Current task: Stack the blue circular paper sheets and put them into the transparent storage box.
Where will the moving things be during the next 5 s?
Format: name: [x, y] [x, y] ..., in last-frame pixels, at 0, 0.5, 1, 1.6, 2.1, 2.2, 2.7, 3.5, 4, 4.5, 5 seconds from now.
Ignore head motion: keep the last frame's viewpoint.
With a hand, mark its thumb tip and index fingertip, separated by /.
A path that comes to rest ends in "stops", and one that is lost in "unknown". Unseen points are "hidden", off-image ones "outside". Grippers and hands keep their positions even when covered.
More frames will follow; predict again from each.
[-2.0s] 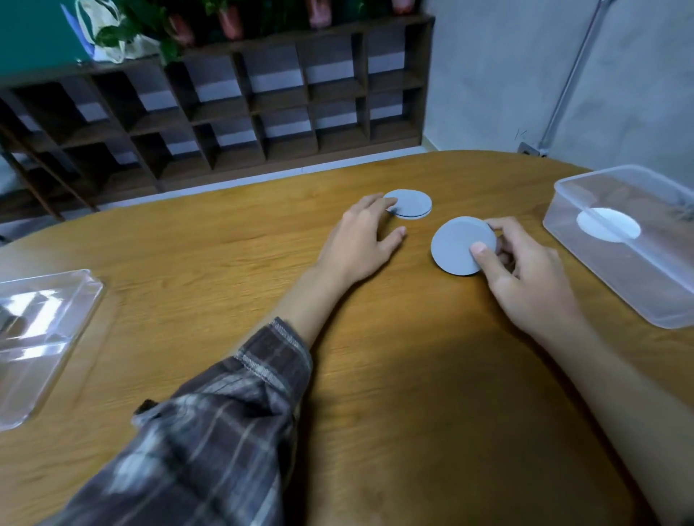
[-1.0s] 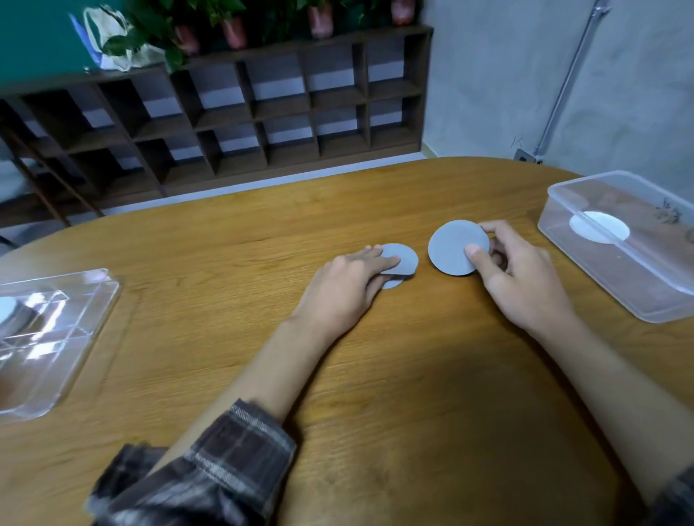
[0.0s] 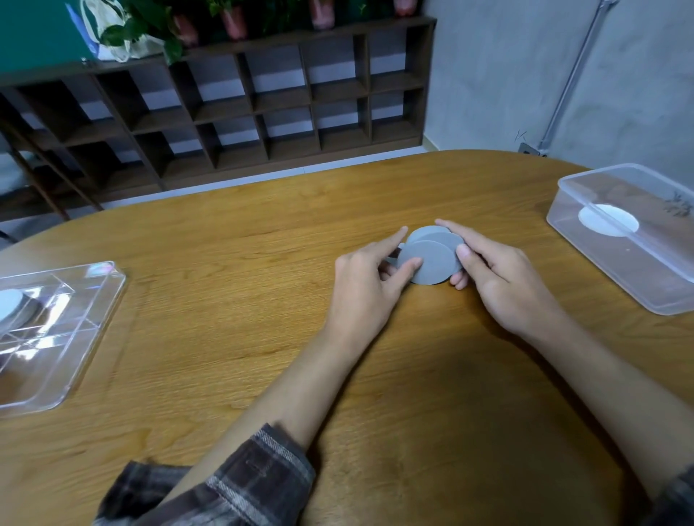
stack of blue-grey paper circles: [438, 243] [428, 253] [436, 254] [444, 250] [432, 252] [427, 256] [440, 252] [444, 247] [424, 255] [425, 257] [410, 285]
blue-grey paper circle: [398, 276] [398, 276] [398, 276] [394, 264] [418, 263] [422, 263] hidden hidden hidden hidden hidden
blue-grey paper circle: hidden hidden hidden [409, 273] [404, 268] [403, 267] [397, 262] [415, 267] [422, 261] hidden hidden
left hand: [417, 258]/[403, 226] [419, 253]/[405, 230] [415, 264]/[406, 235] [381, 248]/[383, 254] [407, 257]/[400, 224] [411, 256]/[400, 227] [414, 261]/[400, 237] [397, 259]/[398, 257] [408, 263]/[395, 230] [405, 264]/[394, 230] [390, 291]/[387, 268]
right hand: [462, 245]/[438, 219] [439, 255]/[445, 208] [448, 257]/[441, 241] [457, 250]/[450, 223] [452, 250]/[437, 216] [453, 248]/[437, 216] [453, 253]/[445, 230] [457, 252]/[447, 218] [457, 250]/[439, 219] [443, 259]/[444, 217] [431, 285]/[423, 260]

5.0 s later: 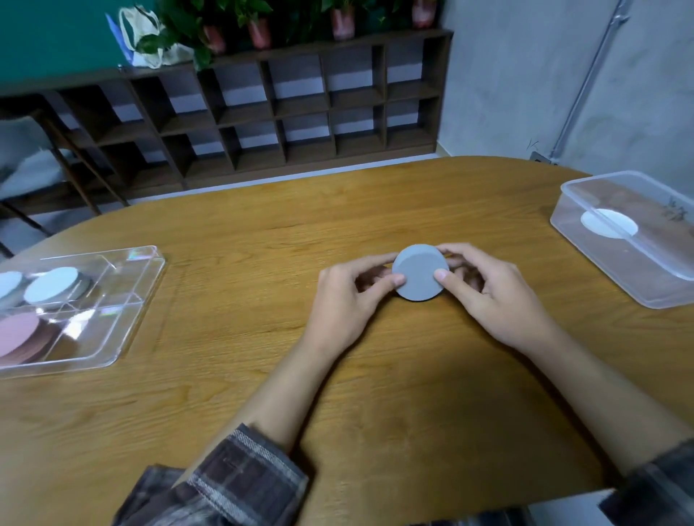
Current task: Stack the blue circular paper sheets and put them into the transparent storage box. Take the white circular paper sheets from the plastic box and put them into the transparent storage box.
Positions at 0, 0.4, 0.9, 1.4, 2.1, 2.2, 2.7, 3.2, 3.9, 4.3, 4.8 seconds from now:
stack of blue-grey paper circles: [420, 272] [327, 314] [98, 347] outside outside outside outside stops
left hand: [402, 277]/[400, 257] [309, 326]/[302, 306] [75, 356]/[69, 335] outside outside outside outside [299, 257]/[296, 223] [545, 266]/[509, 216] [544, 275]/[506, 222] [546, 275]/[506, 222]
right hand: [439, 273]/[433, 251] [347, 315]/[339, 293] [127, 338]/[126, 316] outside outside outside [27, 299]/[16, 276] [348, 237]/[343, 206] [647, 221]/[634, 198] [606, 241]/[607, 209] [597, 233]/[607, 221]

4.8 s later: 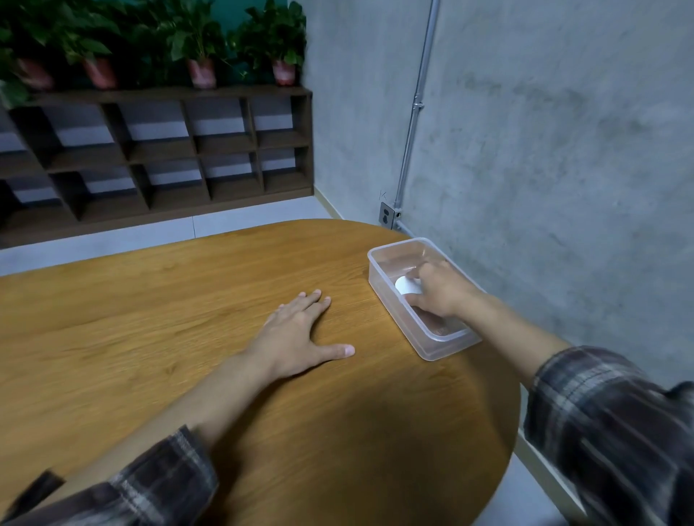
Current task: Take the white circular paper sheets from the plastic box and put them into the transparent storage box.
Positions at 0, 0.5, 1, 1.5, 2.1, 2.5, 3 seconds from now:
white paper circle: [409, 285] [408, 285] [389, 269] [150, 343] outside outside outside
white paper circle: hidden hidden [408, 250] [159, 323] outside outside outside
left hand: [354, 350]/[328, 293] [354, 348]/[329, 292] [329, 299]/[326, 287] [128, 336]/[125, 337] outside outside outside
right hand: [401, 298]/[411, 284] [412, 286]/[436, 300] [412, 255]/[419, 272] [167, 319]/[160, 312] outside outside outside

